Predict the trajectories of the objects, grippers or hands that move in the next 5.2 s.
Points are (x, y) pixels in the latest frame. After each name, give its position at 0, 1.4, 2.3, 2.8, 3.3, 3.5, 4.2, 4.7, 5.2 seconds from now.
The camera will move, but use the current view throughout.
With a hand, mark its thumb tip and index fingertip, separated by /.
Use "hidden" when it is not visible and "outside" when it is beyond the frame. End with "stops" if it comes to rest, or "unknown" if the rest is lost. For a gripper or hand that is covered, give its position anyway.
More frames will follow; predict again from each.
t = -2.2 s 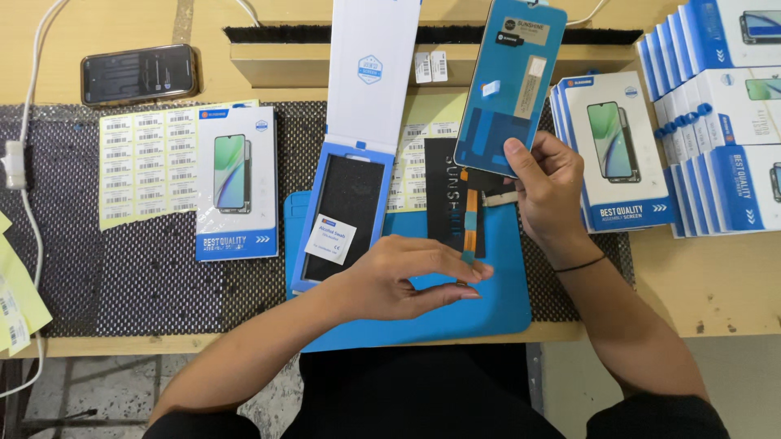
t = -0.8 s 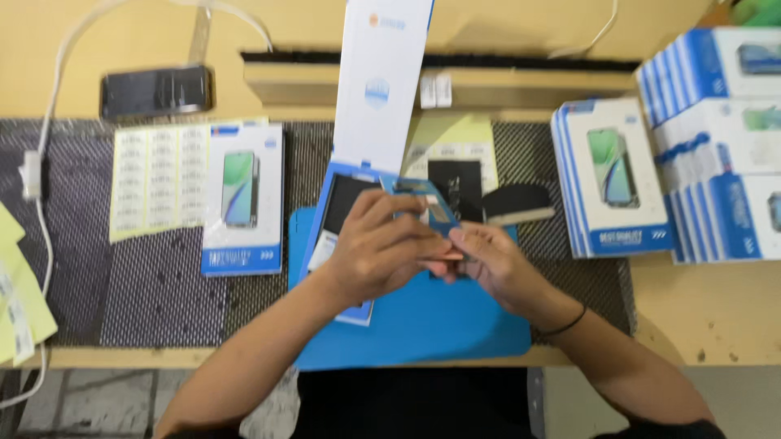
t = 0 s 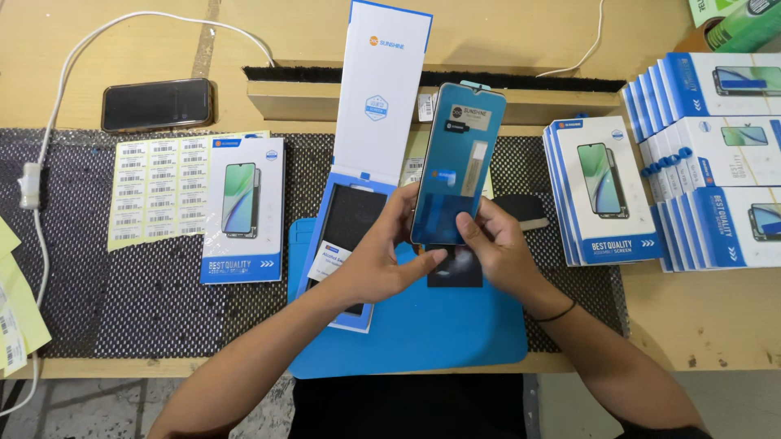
phone screen with blue backing: (458, 165) (437, 189) (446, 197) (450, 198) (445, 214) (448, 211) (438, 221) (434, 209) (437, 222)
left hand: (444, 256)/(434, 184) (402, 209)/(425, 188) (410, 215)/(435, 201) (411, 221)/(431, 199) (430, 233)/(428, 230) (421, 228)/(432, 223) (447, 238)/(429, 235) (427, 234)/(427, 195) (434, 237)/(436, 211)
right hand: (460, 211)/(444, 215) (423, 256)/(454, 180) (433, 261)/(432, 203) (431, 267)/(432, 204) (424, 277)/(425, 218) (427, 271)/(432, 213) (443, 260)/(474, 190) (444, 232)/(446, 220) (442, 240)/(444, 236)

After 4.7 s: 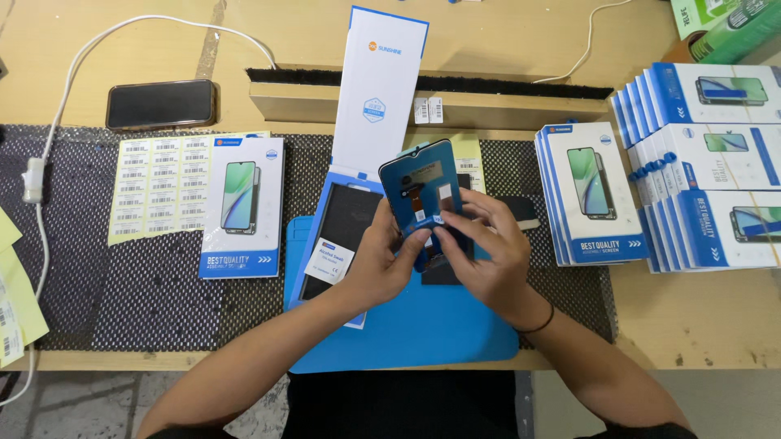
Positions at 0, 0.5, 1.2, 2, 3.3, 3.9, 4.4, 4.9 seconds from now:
phone screen with blue backing: (428, 205) (431, 217) (432, 214) (430, 223) (448, 229) (419, 191) (422, 194) (445, 215)
small barcode sticker: (436, 110) (436, 110) (436, 110) (436, 110) (436, 110) (436, 110) (447, 150) (460, 196)
left hand: (422, 229)/(422, 191) (428, 232)/(431, 206) (425, 235)/(424, 206) (446, 240)/(430, 201) (443, 266)/(425, 184) (426, 235)/(427, 233) (424, 243)/(432, 239) (422, 259)/(443, 260)
right hand: (438, 227)/(441, 215) (437, 236)/(438, 231) (440, 232)/(443, 234) (459, 222)/(474, 173) (467, 195)/(479, 195) (486, 175)/(485, 154) (454, 91)/(463, 95) (457, 206)/(462, 189)

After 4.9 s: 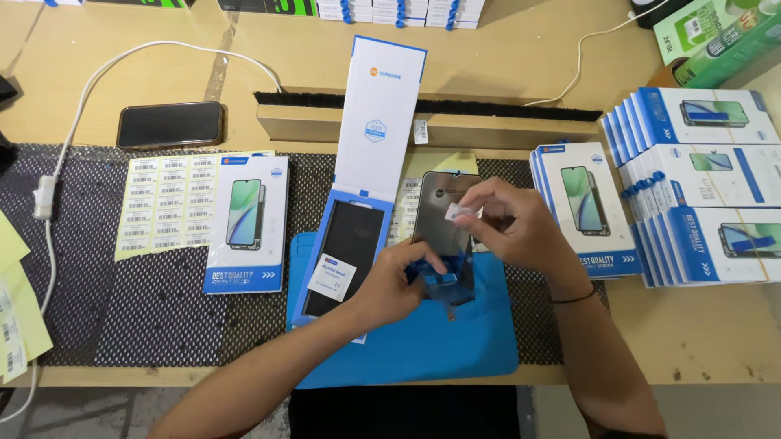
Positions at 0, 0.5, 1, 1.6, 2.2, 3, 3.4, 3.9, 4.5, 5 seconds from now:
phone screen with blue backing: (444, 232) (446, 231) (449, 236) (436, 227) (430, 227) (446, 279) (442, 215) (476, 242) (493, 254) (485, 245)
small white warranty card: (332, 277) (332, 277) (332, 277) (332, 277) (332, 277) (332, 277) (327, 284) (323, 270) (323, 270) (316, 262)
small barcode sticker: (459, 213) (443, 223) (441, 224) hidden hidden hidden hidden hidden hidden hidden
left hand: (422, 274)/(443, 275) (420, 283)/(448, 284) (420, 282)/(441, 281) (425, 237)/(419, 203) (415, 229)/(422, 216) (436, 262)/(451, 257) (376, 227)/(367, 232) (418, 237)/(433, 234) (460, 289)/(449, 259) (415, 289)/(411, 250)
right hand: (455, 223)/(460, 206) (440, 223)/(464, 208) (431, 227)/(482, 157) (487, 201)/(456, 159) (431, 238)/(441, 178) (470, 256)/(472, 234) (468, 187)/(471, 161) (484, 197)/(480, 162) (523, 218)/(478, 171) (528, 205)/(489, 174)

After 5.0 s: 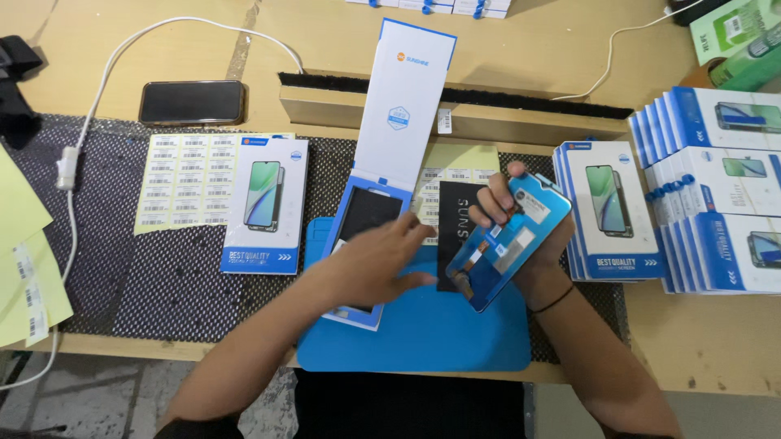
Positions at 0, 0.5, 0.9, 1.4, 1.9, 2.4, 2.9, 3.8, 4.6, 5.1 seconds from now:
phone screen with blue backing: (509, 241) (414, 205) (365, 249) (356, 260) (359, 258) (359, 258) hidden hidden hidden hidden
blue and white screen box: (367, 237) (367, 237) (367, 237) (367, 237) (367, 237) (367, 237) (367, 237) (361, 244) (360, 253) (451, 249)
small white warranty card: (337, 249) (331, 240) (325, 223) (357, 249) (363, 246) (356, 235) (338, 241) (357, 243) hidden hidden
black Sunshine foam insert: (460, 226) (460, 226) (460, 226) (460, 226) (459, 239) (450, 222) (349, 260) (354, 261) hidden hidden
left hand: (434, 281)/(430, 242) (334, 251)/(344, 233) (338, 235)/(336, 199) (361, 262)/(367, 236) (359, 246)/(363, 229) (352, 239)/(354, 218) (343, 238)/(338, 217) (353, 241)/(364, 226) (352, 213)/(340, 204) (399, 249)/(398, 226)
right hand: (557, 203)/(517, 169) (450, 176)/(454, 163) (394, 211)/(402, 190) (393, 215)/(408, 188) (461, 212)/(479, 185) (471, 185)/(479, 158) (367, 230)/(380, 199) (417, 185)/(434, 143) (389, 249)/(410, 221) (405, 271)/(471, 176)

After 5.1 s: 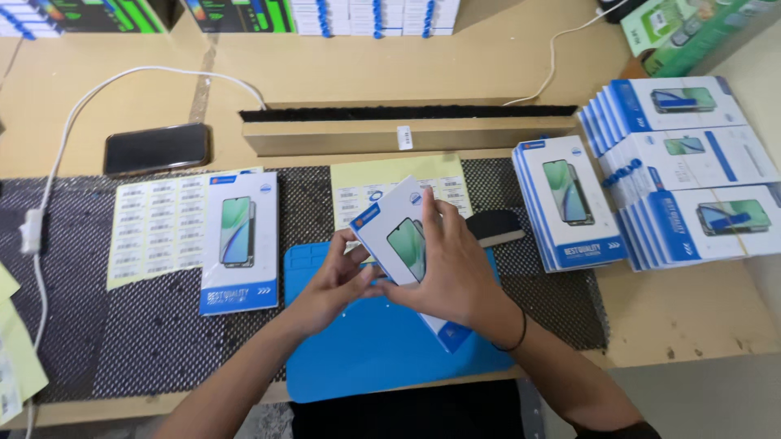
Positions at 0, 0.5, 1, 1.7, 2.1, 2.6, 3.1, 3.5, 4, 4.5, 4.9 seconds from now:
blue and white screen box: (421, 259) (569, 191) (577, 200) stops
blue and white screen box: (239, 241) (240, 239) (240, 239) (398, 270) (407, 269) (404, 270) (394, 272) (396, 272) (398, 273) (418, 279) (407, 273)
left hand: (370, 266)/(367, 244) (317, 227)/(290, 210) (286, 243)/(228, 219) (443, 278)/(391, 246) (433, 264)/(390, 242) (429, 274)/(385, 245) (428, 270)/(383, 252) (432, 270)/(387, 253) (432, 271)/(387, 251) (394, 236)/(378, 221) (378, 229)/(369, 226)
right hand: (378, 286)/(430, 187) (520, 185)/(588, 148) (404, 253)/(400, 213) (426, 248)/(427, 228) (426, 248)/(429, 226) (423, 248)/(431, 226) (421, 246)/(430, 225) (425, 247)/(432, 227) (425, 249)/(435, 231) (434, 290)/(435, 272) (417, 369)/(406, 311)

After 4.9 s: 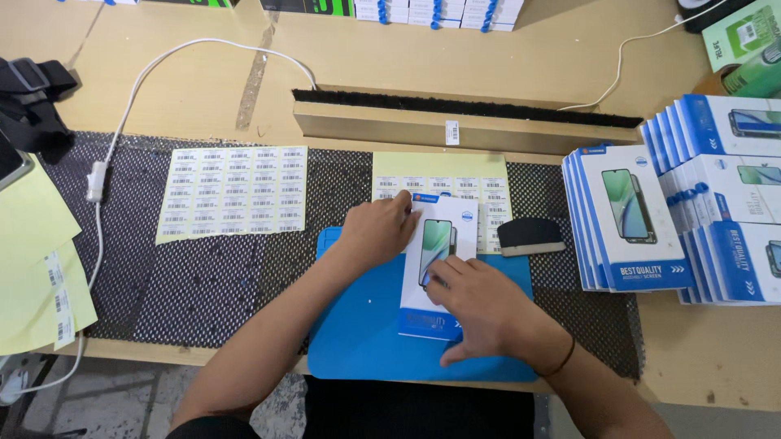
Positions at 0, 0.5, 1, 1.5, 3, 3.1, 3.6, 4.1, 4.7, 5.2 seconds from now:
blue and white screen box: (438, 265) (431, 262) (393, 265) (377, 265) (380, 252) stops
phone screen with black front: hidden hidden hidden hidden (378, 270) (378, 270) (377, 270) (386, 235) (487, 205) (433, 157)
clear printed protective film: hidden hidden hidden hidden (378, 272) (378, 272) (377, 271) (386, 235) (487, 205) (465, 230)
left hand: (415, 217)/(406, 213) (406, 202)/(399, 191) (381, 174)/(363, 198) (352, 146)/(355, 207) (367, 161)/(361, 152) (366, 162)/(362, 153) (367, 163)/(360, 158) (366, 163)/(361, 153) (482, 280)/(485, 240) (442, 222)/(424, 187)
right hand: (439, 360)/(435, 302) (428, 337)/(420, 290) (395, 343)/(387, 295) (377, 321)/(371, 276) (426, 211)/(413, 196) (393, 235)/(386, 210) (376, 223)/(383, 212) (413, 183)/(405, 160) (532, 150)/(536, 135) (505, 266)/(505, 257)

